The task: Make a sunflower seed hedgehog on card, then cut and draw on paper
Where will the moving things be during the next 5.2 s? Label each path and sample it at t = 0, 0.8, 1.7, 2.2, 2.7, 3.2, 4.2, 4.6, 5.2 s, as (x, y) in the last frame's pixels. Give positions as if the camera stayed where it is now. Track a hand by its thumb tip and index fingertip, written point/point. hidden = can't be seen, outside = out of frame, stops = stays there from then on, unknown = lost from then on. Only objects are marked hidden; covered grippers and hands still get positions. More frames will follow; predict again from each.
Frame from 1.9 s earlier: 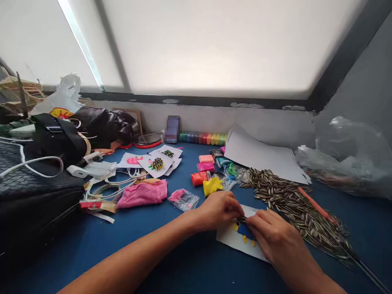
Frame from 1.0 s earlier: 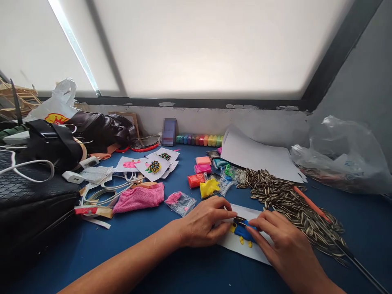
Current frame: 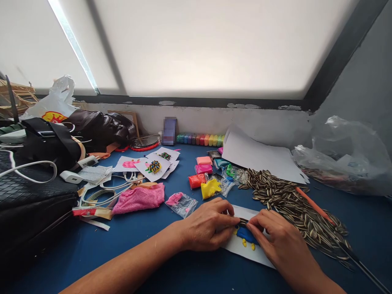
striped sunflower seed: hidden hidden (269, 197) (269, 208) (258, 226) (249, 228) (245, 227) stops
left hand: (233, 229)/(243, 228) (226, 214)/(241, 210) (235, 211)/(239, 210) (235, 207)/(235, 210) (236, 206)/(239, 210) (233, 206)/(240, 210) stops
right hand: (249, 221)/(250, 232) (269, 204)/(265, 206) (269, 196)/(265, 197) (272, 212)/(262, 209) (259, 221)/(253, 227) (257, 227)/(250, 233) (250, 224)/(247, 230) (249, 224)/(248, 234) (249, 224)/(248, 233)

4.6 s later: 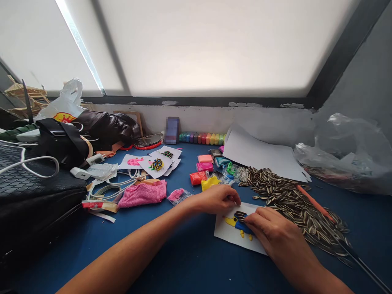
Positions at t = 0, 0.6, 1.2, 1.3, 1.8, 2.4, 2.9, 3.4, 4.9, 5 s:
striped sunflower seed: hidden hidden hidden hidden (267, 209) (268, 201) (255, 212) (244, 222) (239, 222) (240, 223)
left hand: (232, 203)/(240, 207) (231, 203)/(240, 208) (230, 202)/(239, 202) (232, 202)/(238, 201) (237, 206)/(238, 208) (235, 199)/(234, 203) (230, 214)/(246, 200) (237, 244)/(245, 205) (223, 228)/(243, 206) (223, 228)/(243, 206)
right hand: (247, 218)/(247, 229) (247, 219)/(247, 228) (271, 202)/(266, 204) (273, 203)/(267, 204) (268, 204)/(267, 207) (272, 200)/(269, 200) (258, 212)/(252, 216) (252, 221)/(248, 228) (244, 222)/(243, 232) (244, 222)/(243, 232)

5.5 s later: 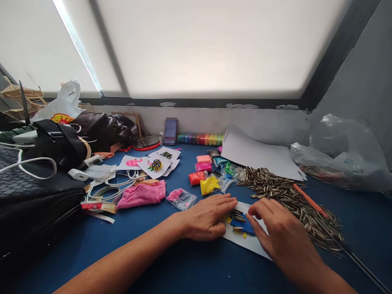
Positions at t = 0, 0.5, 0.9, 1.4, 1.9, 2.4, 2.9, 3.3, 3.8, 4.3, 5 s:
striped sunflower seed: (247, 215) (239, 236) (236, 236) (251, 215) (245, 215) (239, 219) stops
left hand: (222, 228)/(242, 205) (222, 227)/(242, 206) (222, 228)/(240, 205) (229, 233)/(239, 207) (227, 235)/(238, 202) (224, 219)/(235, 215) (225, 227)/(235, 224) (225, 226)/(231, 225) (225, 229)/(230, 227) (225, 230)/(228, 230) (228, 224)/(242, 206)
right hand: (250, 212)/(250, 219) (243, 234)/(244, 243) (241, 231)/(245, 246) (253, 212)/(255, 224) (248, 216)/(246, 220) (245, 219)/(244, 228) (244, 219)/(244, 229) (243, 218)/(246, 231) (243, 219)/(246, 230) (242, 220)/(245, 231) (261, 210)/(263, 217)

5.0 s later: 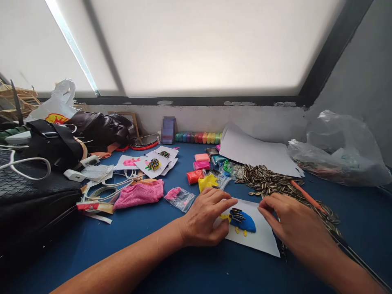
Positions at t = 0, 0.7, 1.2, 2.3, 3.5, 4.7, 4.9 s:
striped sunflower seed: hidden hidden (264, 192) (238, 229) (236, 220) stops
left hand: (227, 221)/(241, 204) (230, 235)/(240, 203) (241, 250)/(244, 202) (240, 246)/(243, 202) (229, 221)/(228, 225) (228, 228)/(228, 230) (228, 228)/(228, 229)
right hand: (260, 207)/(263, 214) (272, 201)/(263, 201) (267, 191)/(265, 196) (241, 225)/(246, 238) (242, 219)/(241, 228) (241, 219)/(241, 231) (242, 220)/(242, 232)

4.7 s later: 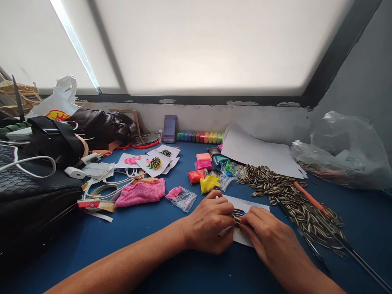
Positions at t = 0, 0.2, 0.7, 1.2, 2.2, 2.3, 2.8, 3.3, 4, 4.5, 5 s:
striped sunflower seed: hidden hidden hidden (257, 196) (255, 206) (259, 204) hidden hidden hidden hidden hidden
striped sunflower seed: hidden hidden hidden hidden hidden hidden hidden hidden (247, 188) (254, 198) (255, 200)
left hand: (230, 229)/(230, 231) (230, 229)/(230, 230) (223, 195)/(232, 197) (234, 202)/(236, 201) (235, 205)/(235, 201) (235, 205)/(236, 201) (238, 188)/(238, 191) (234, 182)/(231, 186) (236, 203)/(237, 203) (251, 196)/(254, 196) (263, 199)/(251, 206)
right hand: (244, 220)/(243, 232) (244, 221)/(245, 234) (269, 201)/(268, 209) (265, 197)/(260, 200) (258, 205)/(256, 213) (261, 203)/(260, 209) (268, 192)/(260, 187) (267, 192)/(263, 193) (253, 190)/(247, 194) (257, 200)/(252, 200) (260, 203)/(251, 203)

